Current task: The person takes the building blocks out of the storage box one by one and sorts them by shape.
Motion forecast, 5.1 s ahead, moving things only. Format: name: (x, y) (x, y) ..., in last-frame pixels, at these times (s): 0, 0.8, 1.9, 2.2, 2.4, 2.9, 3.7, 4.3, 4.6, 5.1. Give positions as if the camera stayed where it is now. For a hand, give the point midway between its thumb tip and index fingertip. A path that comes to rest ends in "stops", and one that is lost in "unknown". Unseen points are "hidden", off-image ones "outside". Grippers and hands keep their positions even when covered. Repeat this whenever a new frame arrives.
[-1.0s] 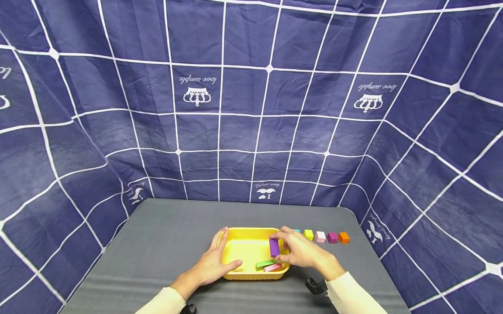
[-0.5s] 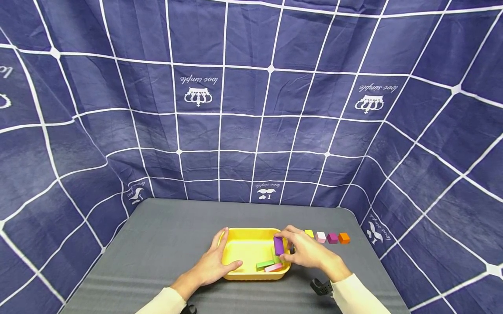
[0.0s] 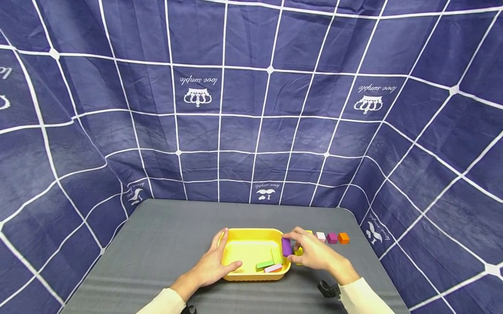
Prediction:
purple rectangular block: (287, 247) (297, 249) (313, 253) (314, 254) (313, 255) (312, 255) (311, 254) (311, 254) hidden hidden
right hand: (283, 252) (294, 254) (309, 259) (310, 260) (310, 261) (309, 262) (309, 261) (299, 247) (287, 246) (275, 251)

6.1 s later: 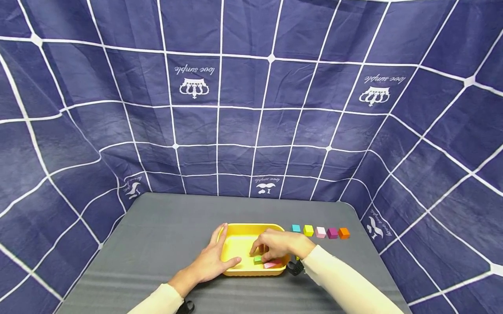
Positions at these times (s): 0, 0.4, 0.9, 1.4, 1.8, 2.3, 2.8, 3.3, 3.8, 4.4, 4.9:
green rectangular block: (259, 259) (259, 256) (260, 249) (264, 247) (269, 245) (273, 243) (284, 245) (295, 244) (309, 244) (325, 248) (326, 251)
right hand: (253, 263) (254, 262) (253, 259) (256, 256) (263, 250) (266, 248) (277, 249) (289, 248) (302, 247) (320, 249) (323, 256)

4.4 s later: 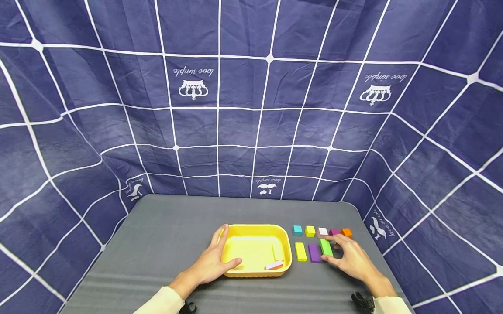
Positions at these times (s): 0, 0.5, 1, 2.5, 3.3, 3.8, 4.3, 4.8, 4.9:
pink rectangular block: (273, 265) (273, 265) (273, 265) (273, 265) (273, 265) (273, 265) (269, 263) (265, 255) (264, 253)
right hand: (321, 250) (325, 257) (322, 257) (299, 245) (272, 253) (263, 268) (262, 266) (258, 258) (257, 256)

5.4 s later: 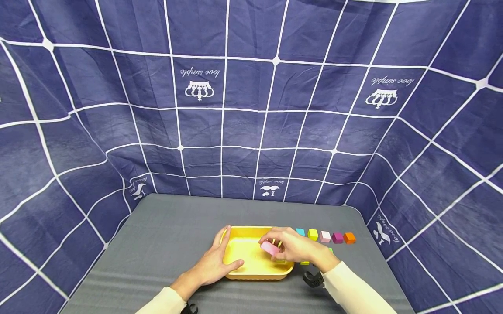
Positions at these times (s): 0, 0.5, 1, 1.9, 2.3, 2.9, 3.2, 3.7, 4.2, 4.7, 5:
pink rectangular block: (270, 249) (276, 246) (283, 247) (305, 253) (316, 252) (335, 252) (341, 253) stops
right hand: (263, 254) (270, 252) (277, 252) (298, 257) (310, 256) (331, 256) (337, 256) (342, 260) (340, 261) (340, 255) (336, 250)

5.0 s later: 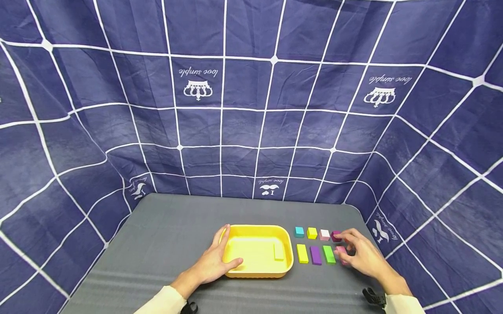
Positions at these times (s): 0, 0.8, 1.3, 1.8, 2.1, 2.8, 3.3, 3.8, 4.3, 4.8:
pale yellow rectangular block: (279, 252) (279, 252) (279, 252) (279, 252) (278, 252) (278, 253) (276, 247) (278, 246) (284, 244) (291, 243)
right hand: (335, 248) (307, 245) (283, 245) (272, 256) (273, 260) (271, 260) (270, 252) (274, 250) (279, 247) (286, 245)

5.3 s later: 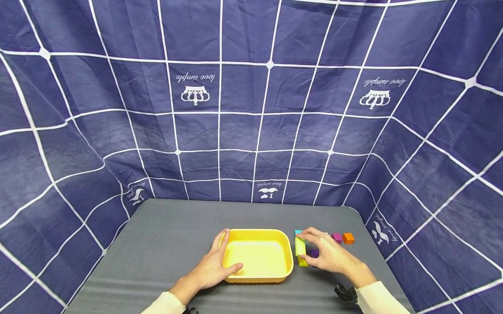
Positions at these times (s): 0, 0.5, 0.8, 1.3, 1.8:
pale yellow rectangular block: (300, 247) (315, 247) (323, 247) (343, 249) (354, 252)
right hand: (297, 250) (313, 251) (321, 251) (342, 253) (354, 257)

